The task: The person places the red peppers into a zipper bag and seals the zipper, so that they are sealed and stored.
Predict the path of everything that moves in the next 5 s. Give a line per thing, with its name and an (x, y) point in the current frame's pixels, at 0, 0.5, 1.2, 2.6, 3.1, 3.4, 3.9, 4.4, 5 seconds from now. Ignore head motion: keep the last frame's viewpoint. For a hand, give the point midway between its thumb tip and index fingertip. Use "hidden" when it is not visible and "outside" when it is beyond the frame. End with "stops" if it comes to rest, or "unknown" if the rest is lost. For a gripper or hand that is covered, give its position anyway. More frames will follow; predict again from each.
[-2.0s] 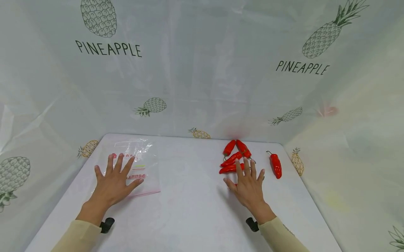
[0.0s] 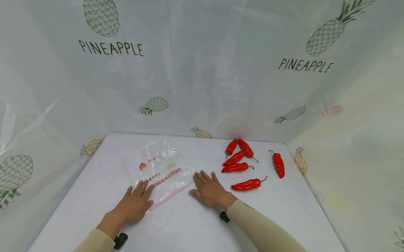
clear zipper bag: (158, 170) (158, 180) (159, 183) (157, 184) (158, 184) (157, 183) (159, 182) (161, 181) (159, 177)
left hand: (152, 199) (162, 208) (173, 208) (193, 178) (192, 180) (189, 179) (188, 177) (186, 176) (176, 166)
right hand: (192, 187) (195, 178) (196, 174) (262, 179) (261, 182) (259, 182) (254, 179) (247, 178) (248, 179)

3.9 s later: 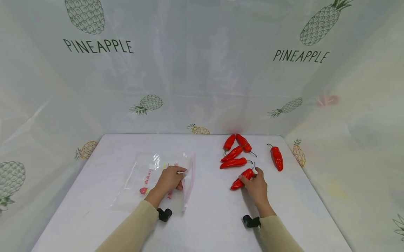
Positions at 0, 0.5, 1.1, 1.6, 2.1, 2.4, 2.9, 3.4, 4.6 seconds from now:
clear zipper bag: (156, 182) (158, 181) (156, 177) (154, 175) (155, 177) (156, 177) (157, 179) (159, 180) (175, 180)
red pepper: (243, 179) (241, 179) (241, 180) (240, 179) (238, 177) (227, 173) (206, 173) (194, 187) (192, 175)
left hand: (186, 175) (183, 175) (172, 166) (167, 162) (167, 166) (170, 168) (174, 168) (180, 171) (185, 173)
right hand: (252, 175) (245, 174) (246, 175) (245, 175) (242, 170) (231, 165) (207, 165) (191, 180) (190, 167)

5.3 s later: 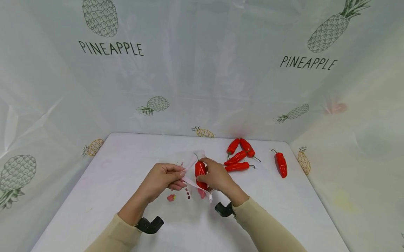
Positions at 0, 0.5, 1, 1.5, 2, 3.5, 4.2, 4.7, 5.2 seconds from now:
red pepper: (201, 178) (201, 180) (186, 187) (181, 187) (179, 187) (175, 189) stops
left hand: (185, 176) (186, 176) (184, 173) (183, 173) (181, 172) stops
right hand: (198, 173) (197, 174) (196, 172) (196, 175) (209, 170) (280, 154) (290, 156) (286, 159) (282, 163)

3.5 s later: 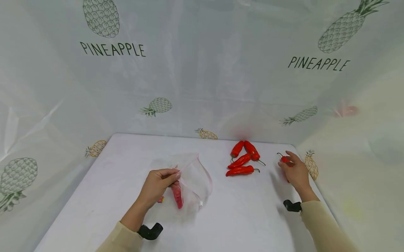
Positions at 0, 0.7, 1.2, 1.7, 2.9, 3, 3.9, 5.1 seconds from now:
red pepper: (177, 193) (177, 193) (177, 194) (176, 194) (175, 189) (175, 189) (176, 187) (189, 194)
red pepper: (287, 168) (287, 168) (286, 169) (284, 172) (258, 163) (256, 163) (227, 175) (204, 174)
left hand: (180, 177) (181, 177) (182, 177) (181, 176) (180, 170) (180, 170) (182, 169) (201, 177)
right hand: (287, 158) (297, 160) (293, 163) (288, 167) (263, 156) (261, 156) (227, 168) (202, 165)

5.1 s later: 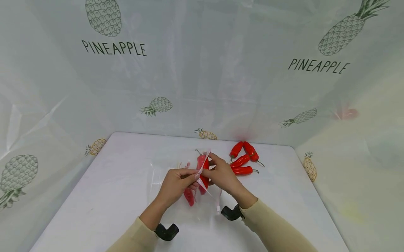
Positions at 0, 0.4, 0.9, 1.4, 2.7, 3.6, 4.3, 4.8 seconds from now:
red pepper: (188, 194) (186, 191) (179, 193) (178, 194) stops
red pepper: (203, 174) (199, 182) (197, 182) (188, 190) stops
left hand: (200, 177) (190, 166) (189, 168) (189, 168) (189, 172) stops
right hand: (201, 165) (196, 173) (195, 174) (195, 173) (244, 166) (250, 171) (256, 166) (255, 169)

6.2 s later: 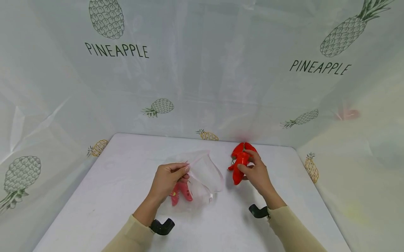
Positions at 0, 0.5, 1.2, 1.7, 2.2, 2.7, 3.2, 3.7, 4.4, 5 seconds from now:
clear zipper bag: (189, 181) (189, 181) (188, 181) (187, 185) (189, 193) (191, 188) stops
red pepper: (175, 195) (175, 195) (175, 195) (175, 200) (178, 210) (178, 207) (176, 206) (174, 207) stops
red pepper: (186, 190) (185, 189) (185, 189) (187, 193) (188, 201) (189, 198) (188, 198) (184, 199) stops
red pepper: (241, 167) (232, 169) (225, 182) (219, 187) (213, 181) (206, 185) (205, 185) (191, 198) stops
left hand: (189, 169) (189, 169) (190, 170) (198, 176) (205, 181) (198, 174) stops
right hand: (243, 159) (235, 161) (222, 174) (214, 179) (211, 171) (204, 175) (204, 176) (205, 175) (222, 168) (245, 161)

